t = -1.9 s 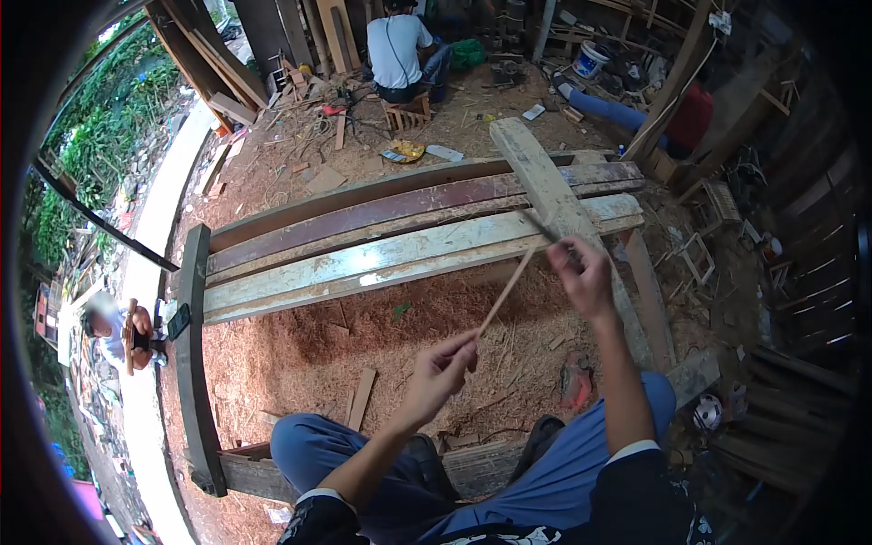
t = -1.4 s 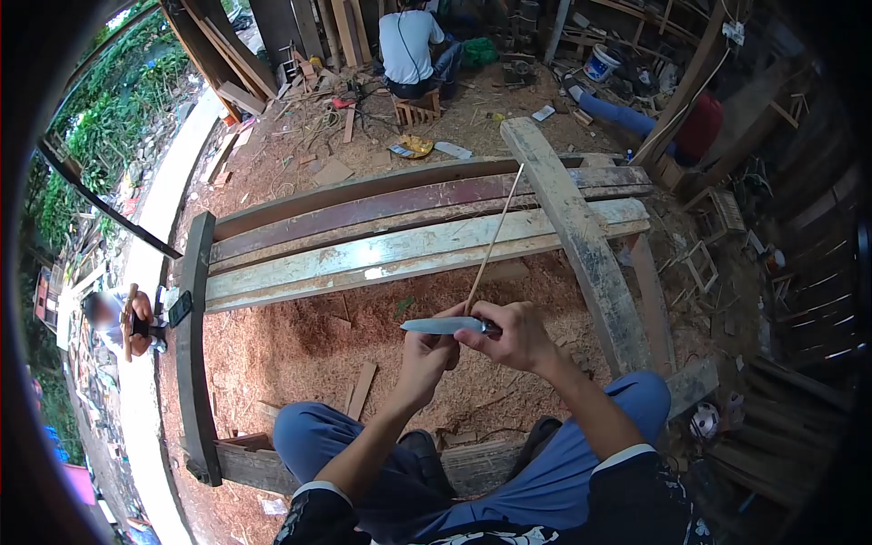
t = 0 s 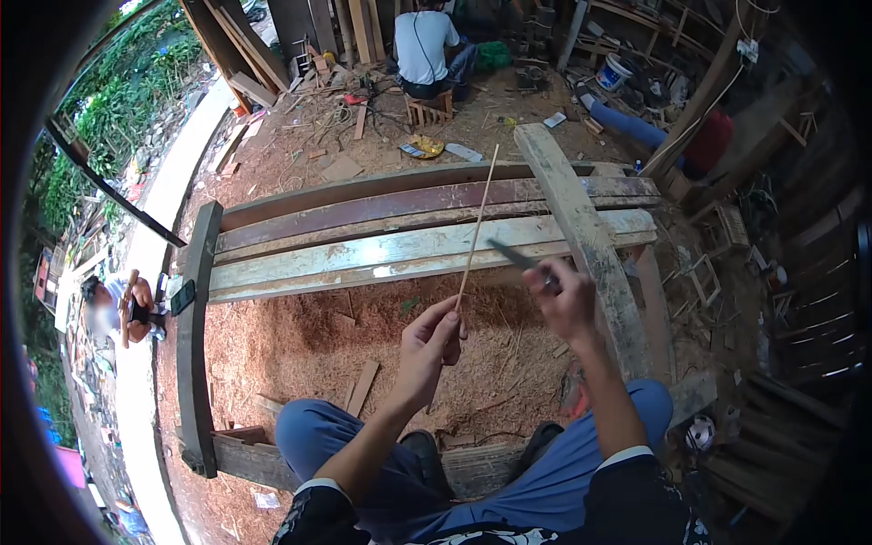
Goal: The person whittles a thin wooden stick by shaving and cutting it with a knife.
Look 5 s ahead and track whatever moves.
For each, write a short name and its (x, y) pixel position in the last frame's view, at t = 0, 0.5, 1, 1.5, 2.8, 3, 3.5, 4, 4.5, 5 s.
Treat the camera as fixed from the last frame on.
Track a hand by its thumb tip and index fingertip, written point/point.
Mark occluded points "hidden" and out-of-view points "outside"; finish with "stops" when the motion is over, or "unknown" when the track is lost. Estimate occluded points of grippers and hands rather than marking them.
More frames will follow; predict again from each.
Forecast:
thin wooden stick: (467, 267) (521, 270) (530, 261) (489, 264) (504, 275) (502, 297) (518, 299) (530, 287) (493, 307) (504, 305)
knife with steel blade: (525, 264) (486, 339) (512, 325) (525, 287) (488, 329) (526, 282) (558, 269) (512, 308) (518, 299) (557, 259)
left hand: (453, 315)/(461, 297) (482, 337)/(490, 318) (491, 336)/(500, 315) (464, 322)/(475, 308) (472, 337)/(481, 319) (479, 338)/(491, 321) (483, 349)/(497, 334) (482, 353)/(494, 338) (480, 342)/(485, 325) (477, 350)/(481, 339)
right hand: (526, 274)/(540, 279) (482, 357)/(500, 329) (508, 339)/(539, 318) (523, 299)/(546, 291) (485, 345)/(512, 327) (517, 303)/(548, 294) (549, 283)/(573, 283) (515, 315)/(540, 306) (511, 312)/(540, 307) (548, 275)/(571, 289)

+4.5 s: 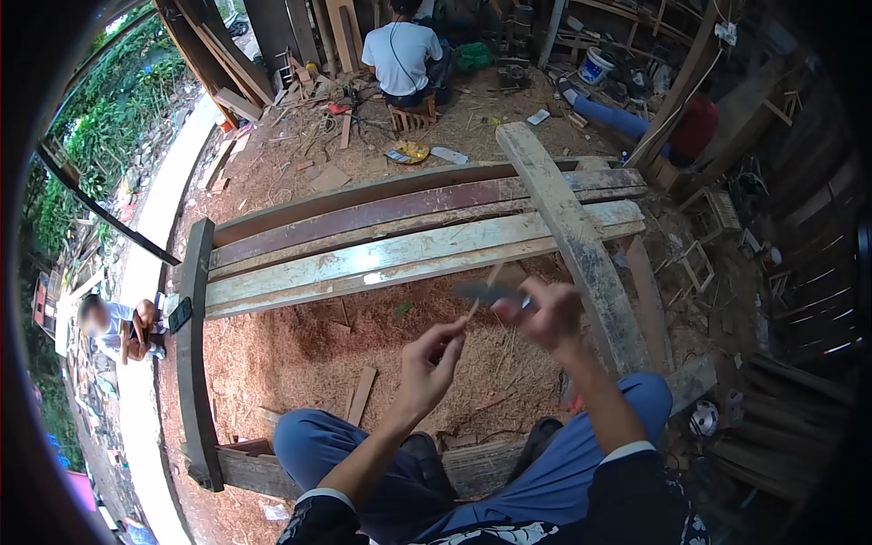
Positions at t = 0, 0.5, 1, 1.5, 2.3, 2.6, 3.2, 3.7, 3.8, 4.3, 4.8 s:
thin wooden stick: (476, 305) (487, 302) (492, 291) (483, 275) (496, 290) (489, 281) (496, 283) (488, 279) (485, 286) (501, 274) (515, 278)
knife with steel blade: (500, 296) (538, 255) (464, 336) (499, 287) (486, 309) (491, 294) (505, 287) (517, 273) (525, 253) (539, 251) (491, 310)
left hand: (464, 340)/(469, 323) (463, 348)/(466, 337) (461, 341)/(463, 331) (458, 334)/(465, 323) (464, 343)/(466, 329) (461, 336)/(462, 322) (463, 345)/(464, 332) (459, 336)/(459, 331) (455, 332)/(454, 332) (462, 331)/(451, 352) (468, 330)/(456, 354)
right hand: (492, 309)/(523, 302) (529, 270)/(554, 283) (469, 340)/(505, 325) (486, 304)/(518, 305) (485, 313)/(517, 311) (482, 311)/(521, 311) (498, 298)/(523, 299) (507, 283)/(533, 292) (520, 268)/(539, 283) (521, 276)/(552, 282) (502, 298)/(545, 294)

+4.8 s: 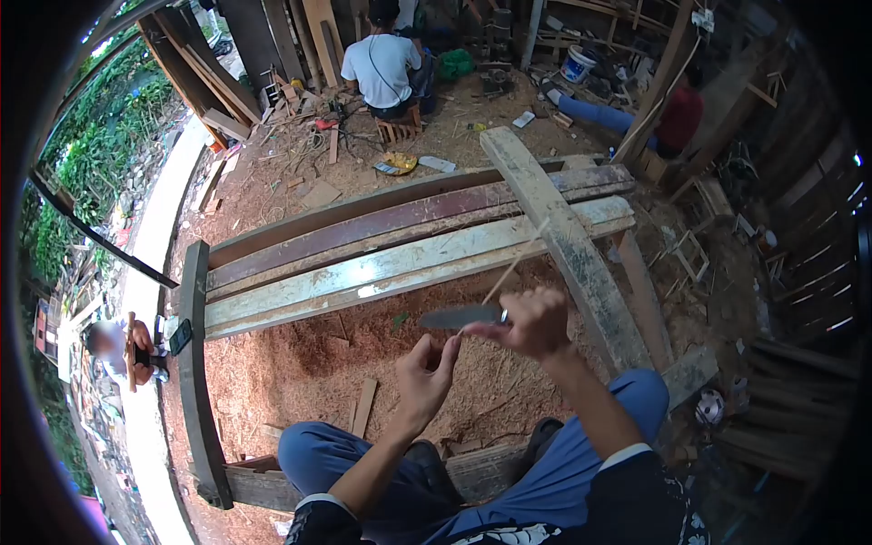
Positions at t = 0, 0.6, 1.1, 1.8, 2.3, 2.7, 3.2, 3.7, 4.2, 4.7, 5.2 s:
thin wooden stick: (499, 283) (510, 287) (497, 275) (454, 272) (485, 276) (487, 267) (456, 308) (417, 266) (391, 279) (409, 281) (409, 281)
knife with steel blade: (477, 316) (486, 305) (572, 234) (461, 322) (461, 347) (480, 336) (542, 240) (476, 273) (462, 280) (461, 287) (461, 296)
left hand: (456, 337)/(446, 361) (463, 343)/(443, 364) (452, 332)/(440, 354) (434, 327)/(446, 342) (461, 350)/(470, 344) (467, 345)/(477, 342) (443, 345)/(457, 351) (411, 291)/(428, 294) (392, 293)/(405, 286) (406, 303)/(417, 300) (405, 304)/(416, 305)
right hand: (486, 304)/(530, 297) (495, 299)/(536, 295) (553, 254)/(574, 275) (452, 337)/(491, 326) (453, 366)/(491, 342) (470, 355)/(514, 329) (538, 251)/(572, 270) (470, 291)/(500, 293) (463, 294)/(473, 292) (462, 308)/(481, 305) (467, 317)/(482, 307)

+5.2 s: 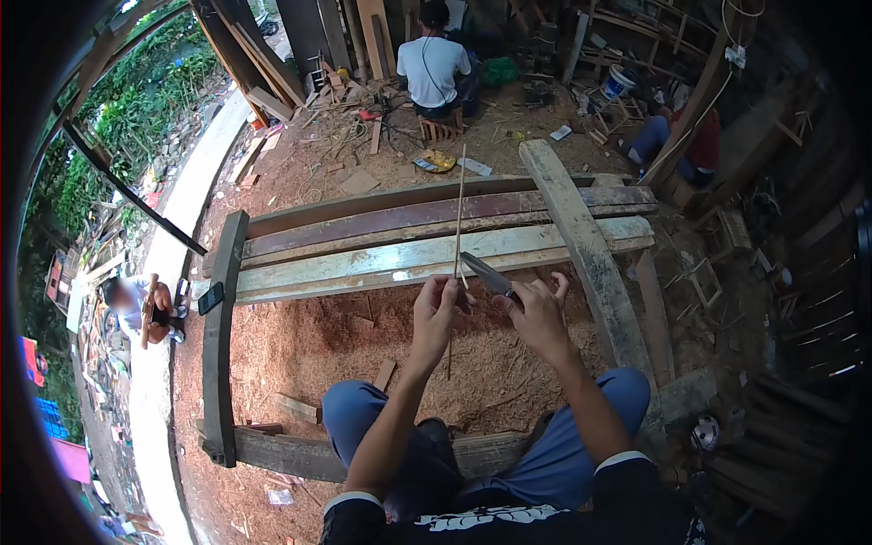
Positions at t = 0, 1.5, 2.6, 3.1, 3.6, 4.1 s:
thin wooden stick: (456, 262) (481, 295) (491, 288) (488, 291) (480, 286) (473, 279)
knife with steel blade: (496, 281) (487, 283) (490, 286) (510, 293) (521, 262) (542, 258)
left hand: (452, 279)/(459, 282) (480, 299)/(487, 303) (486, 295)/(489, 296) (486, 296)/(486, 304) (478, 290)/(482, 299) (474, 288)/(475, 283)
right hand: (500, 298)/(512, 292) (497, 298)/(510, 269) (485, 302)/(497, 295) (509, 285)/(508, 279) (513, 273)/(515, 276) (527, 266)/(527, 277)

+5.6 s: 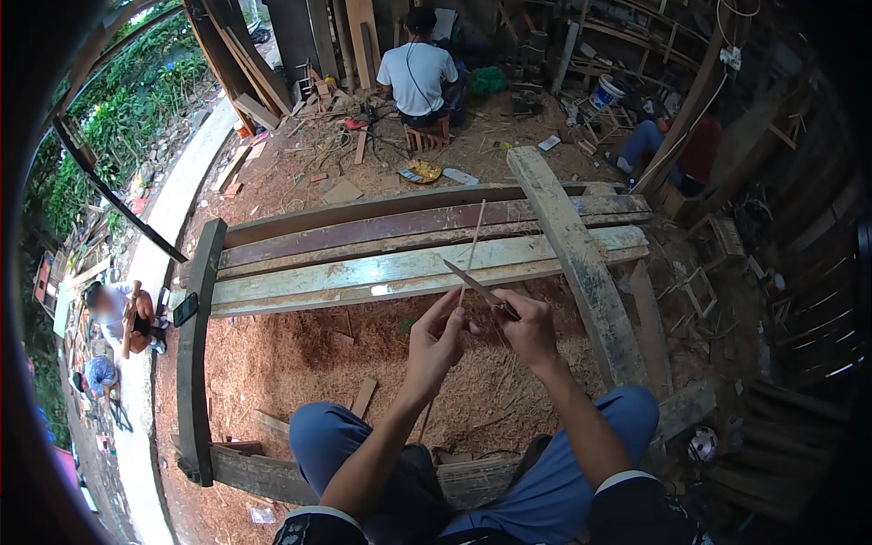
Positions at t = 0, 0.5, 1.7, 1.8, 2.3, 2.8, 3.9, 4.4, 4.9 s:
thin wooden stick: (459, 305) (481, 308) (459, 306) (465, 313) (494, 348) (471, 316) (476, 314) (475, 329) (426, 312)
knife with steel blade: (485, 293) (482, 322) (476, 317) (470, 325) (525, 271) (464, 330) (465, 334) (507, 288) (500, 268)
left hand: (461, 310)/(463, 289) (478, 322)/(482, 295) (453, 318)/(460, 306) (459, 320)/(466, 309) (488, 349)/(497, 344) (466, 326)/(471, 306) (467, 333)/(473, 311) (472, 332)/(480, 313) (421, 319)/(427, 298)
right hand: (495, 309)/(495, 293) (483, 333)/(485, 321) (480, 300)/(494, 315) (473, 309)/(487, 319) (533, 267)/(531, 280) (469, 313)/(479, 322) (469, 310)/(484, 318) (519, 273)/(525, 284) (506, 277)/(513, 280)

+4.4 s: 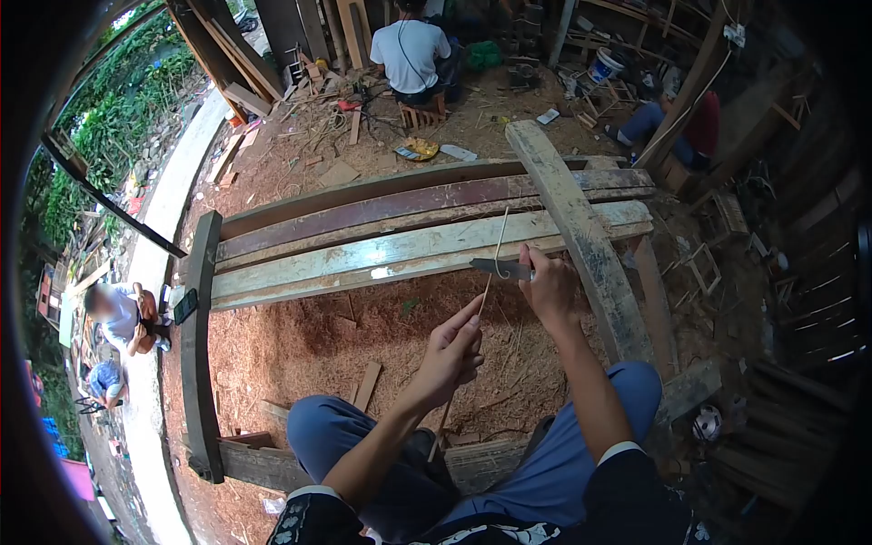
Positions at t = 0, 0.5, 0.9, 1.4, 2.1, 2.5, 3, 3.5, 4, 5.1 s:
thin wooden stick: (478, 316) (426, 300) (428, 302) (464, 289) (503, 321) (435, 296) (457, 291) (477, 296) (446, 312) (483, 296)
knife with steel blade: (511, 270) (503, 249) (484, 248) (459, 298) (561, 219) (498, 239) (447, 307) (495, 283) (555, 233) (507, 281)
left hand: (476, 320)/(483, 298) (422, 308)/(427, 285) (428, 300)/(430, 279) (459, 297)/(460, 275) (493, 343)/(501, 320) (431, 302)/(438, 285) (452, 306)/(458, 287) (474, 307)/(482, 290) (444, 318)/(451, 301) (476, 311)/(485, 296)
right hand: (524, 254)/(529, 265) (509, 259)/(517, 261) (484, 270)/(498, 274) (486, 307)/(482, 293) (564, 232)/(567, 236) (513, 253)/(518, 254) (463, 312)/(467, 298) (510, 290)/(519, 277) (567, 249)/(572, 255) (527, 281)/(541, 273)

